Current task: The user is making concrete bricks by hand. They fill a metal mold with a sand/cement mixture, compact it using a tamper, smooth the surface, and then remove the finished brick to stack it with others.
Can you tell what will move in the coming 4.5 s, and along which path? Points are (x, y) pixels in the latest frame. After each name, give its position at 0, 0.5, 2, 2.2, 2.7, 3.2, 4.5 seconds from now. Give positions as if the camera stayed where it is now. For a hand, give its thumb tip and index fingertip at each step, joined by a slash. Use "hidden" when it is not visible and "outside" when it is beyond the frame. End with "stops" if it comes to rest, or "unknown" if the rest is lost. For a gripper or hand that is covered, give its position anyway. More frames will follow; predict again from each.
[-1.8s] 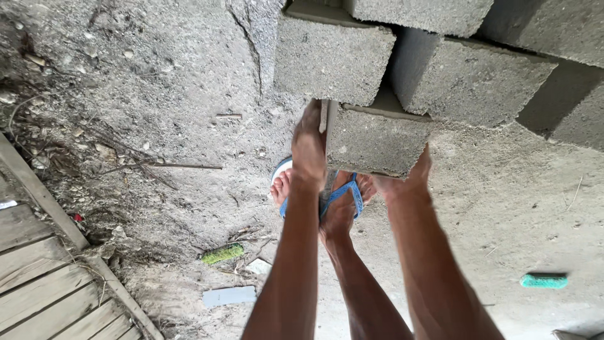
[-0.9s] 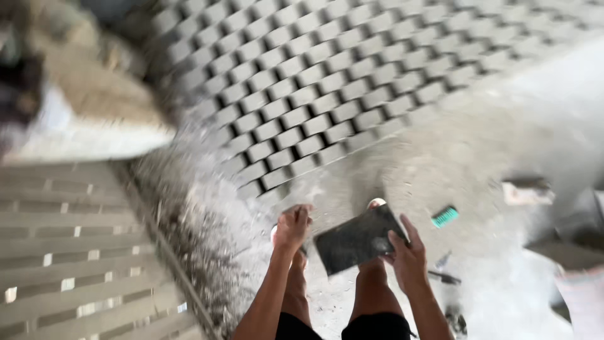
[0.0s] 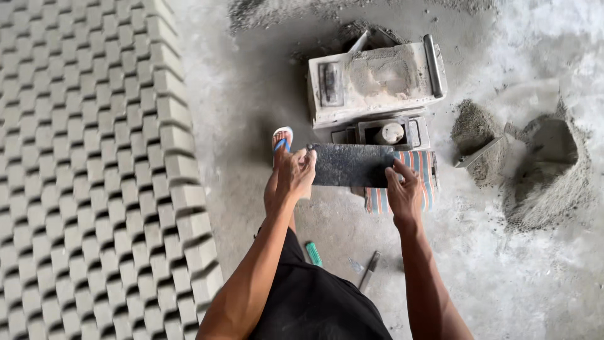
dark rectangular base plate: (351, 165) (389, 67) (378, 86) (378, 86) (378, 86) (378, 86) hidden
metal brick mold with handles: (389, 133) (389, 133) (389, 133) (389, 133) (381, 147) (396, 100) (384, 89)
long plastic panel scraper: (358, 43) (358, 43) (358, 43) (358, 43) (358, 43) (358, 43) (352, 9)
short plastic panel scraper: (385, 38) (385, 38) (385, 38) (385, 38) (385, 38) (385, 38) (418, 27)
left hand: (315, 157)/(310, 169) (361, 16)/(354, 31) (376, 77)/(371, 79) (379, 114)/(377, 117) (347, 142)/(344, 148) (353, 88)/(349, 96) (346, 16)/(344, 19)
right hand: (387, 171)/(393, 161) (428, 40)/(435, 38) (417, 66)/(418, 72) (421, 84)/(420, 90) (417, 134)/(415, 138) (444, 78)/(438, 86) (425, 25)/(424, 27)

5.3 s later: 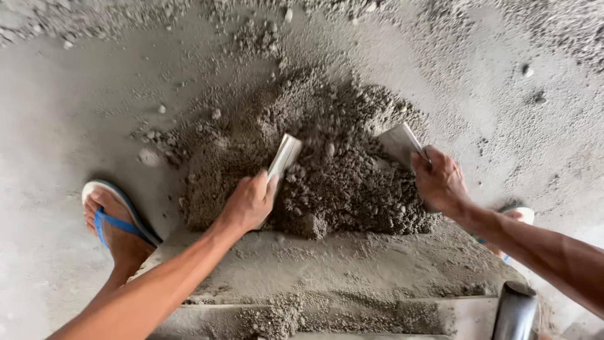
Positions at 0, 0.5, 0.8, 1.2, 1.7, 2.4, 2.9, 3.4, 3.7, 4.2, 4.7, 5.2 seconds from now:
long plastic panel scraper: (280, 168) (282, 156) (274, 210) outside outside outside outside outside outside outside (276, 222) (216, 158)
short plastic panel scraper: (404, 149) (425, 167) (454, 190) outside hidden outside (357, 330) outside outside outside outside (286, 213)
left hand: (276, 190)/(272, 193) (282, 196)/(275, 181) (277, 277)/(269, 244) outside outside outside outside/(182, 329) outside outside outside (243, 276)/(252, 241) (202, 190)/(206, 169)
right hand: (410, 163)/(414, 175) (371, 189)/(361, 199) (418, 245)/(412, 236) outside outside outside (389, 326)/(375, 297) outside outside outside outside/(464, 329) (314, 223)/(305, 212)

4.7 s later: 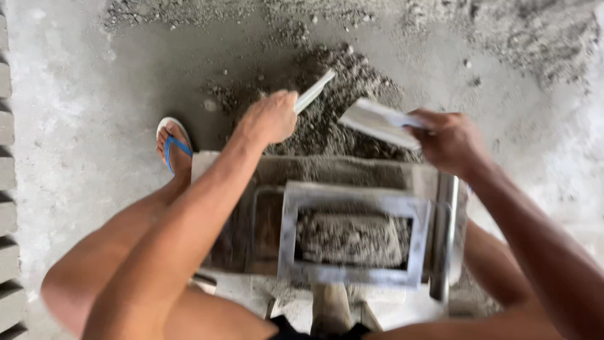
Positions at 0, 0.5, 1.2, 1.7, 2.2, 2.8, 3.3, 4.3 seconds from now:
long plastic panel scraper: (310, 95) (270, 100) (308, 144) (288, 141) (268, 124) (284, 105) (461, 124) (312, 144)
short plastic panel scraper: (382, 124) (310, 152) (340, 185) (355, 148) (329, 122) (343, 109) (497, 142) (358, 190)
left hand: (290, 121)/(294, 110) (261, 99)/(261, 94) (295, 212)/(293, 187) (289, 221)/(284, 196) (264, 195)/(263, 196) (294, 178)/(295, 156) (533, 178)/(499, 177) (305, 240)/(298, 213)
right hand: (410, 136)/(403, 129) (325, 141)/(319, 138) (393, 236)/(367, 228) (386, 239)/(372, 212) (358, 222)/(373, 201) (327, 263)/(329, 286) (514, 253)/(503, 251) (381, 257)/(358, 241)

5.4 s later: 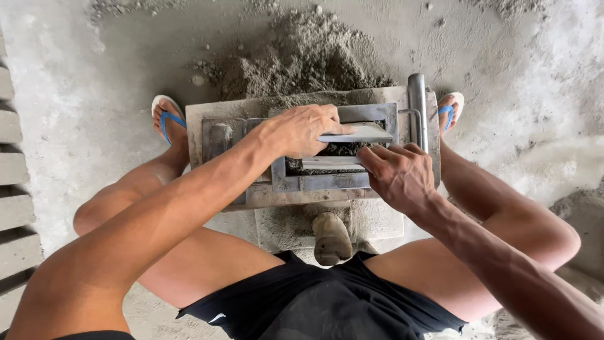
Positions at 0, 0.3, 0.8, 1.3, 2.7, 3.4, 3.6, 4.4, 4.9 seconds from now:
long plastic panel scraper: (349, 135) (243, 105) (258, 66) (285, 59) stops
short plastic panel scraper: (338, 164) (461, 135) (386, 68) (317, 50) stops
steel pipe: (419, 123) (419, 123) (419, 123) (419, 123) (419, 123) (419, 123) (419, 123) (423, 139) (468, 117)
wooden tamper block: hidden hidden (226, 213) hidden (193, 282) (198, 183) (257, 168) (350, 141) (348, 144)
left hand: (328, 146)/(345, 143) (242, 142)/(240, 110) (256, 50)/(248, 43) (242, 143)/(240, 146) (220, 274)/(205, 267) (262, 150)/(235, 130) (298, 153)/(272, 122) (379, 168)/(362, 134) (374, 165)/(359, 137)
right hand: (375, 171)/(366, 172) (453, 156)/(464, 176) (391, 52)/(395, 55) (406, 129)/(399, 145) (155, 267)/(169, 260) (320, 207)/(314, 204) (328, 214)/(321, 205) (409, 134)/(430, 130) (467, 100)/(454, 111)

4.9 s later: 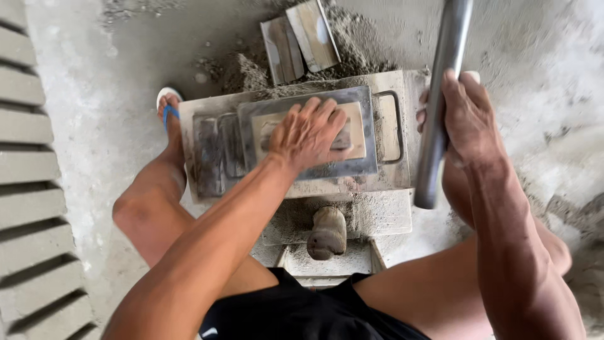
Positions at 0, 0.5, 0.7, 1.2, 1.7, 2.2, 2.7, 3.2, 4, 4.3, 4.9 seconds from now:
steel pipe: (442, 99) (347, 165) (373, 125) (321, 184) (331, 189) (330, 177) (394, 185) (393, 167) stops
wooden tamper block: (310, 134) (267, 158) (272, 151) (266, 157) (269, 162) (268, 152) (288, 154) (285, 158) (167, 302) (98, 331) hidden
left hand: (351, 156)/(333, 127) (280, 183)/(268, 128) (278, 183)/(268, 126) (278, 183)/(269, 127) (278, 183)/(266, 129) (274, 184)/(266, 128) (322, 179)/(311, 132) (322, 165)/(310, 131) (201, 285)/(181, 271) (134, 238)/(118, 233) (285, 149)/(288, 118)
right hand: (441, 81)/(431, 93) (305, 154)/(315, 181) (322, 170)/(331, 157) (307, 176)/(302, 182) (317, 165)/(302, 179) (320, 175)/(308, 196) (390, 166)/(382, 190) (392, 180)/(390, 167) (187, 272)/(178, 264) (96, 260)/(76, 251) (296, 144)/(301, 114)

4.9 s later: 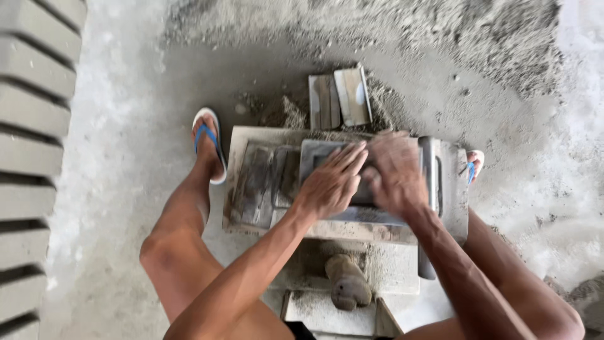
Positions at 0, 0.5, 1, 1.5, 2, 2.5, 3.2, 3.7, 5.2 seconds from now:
flat metal trowel: hidden hidden outside (467, 325) outside (544, 256) (509, 153) (385, 197) (441, 187)
left hand: (355, 179)/(361, 152) (483, 201)/(474, 165) outside outside/(595, 329) outside (446, 174)/(445, 157) (277, 172)/(283, 144) (322, 182)/(327, 158) (326, 178)/(329, 152)
right hand: (369, 177)/(373, 151) (596, 235)/(583, 215) (519, 334)/(513, 335) (460, 316)/(455, 314) outside (529, 267)/(541, 269) (492, 177)/(503, 170) (380, 209)/(408, 180) (421, 197)/(437, 201)

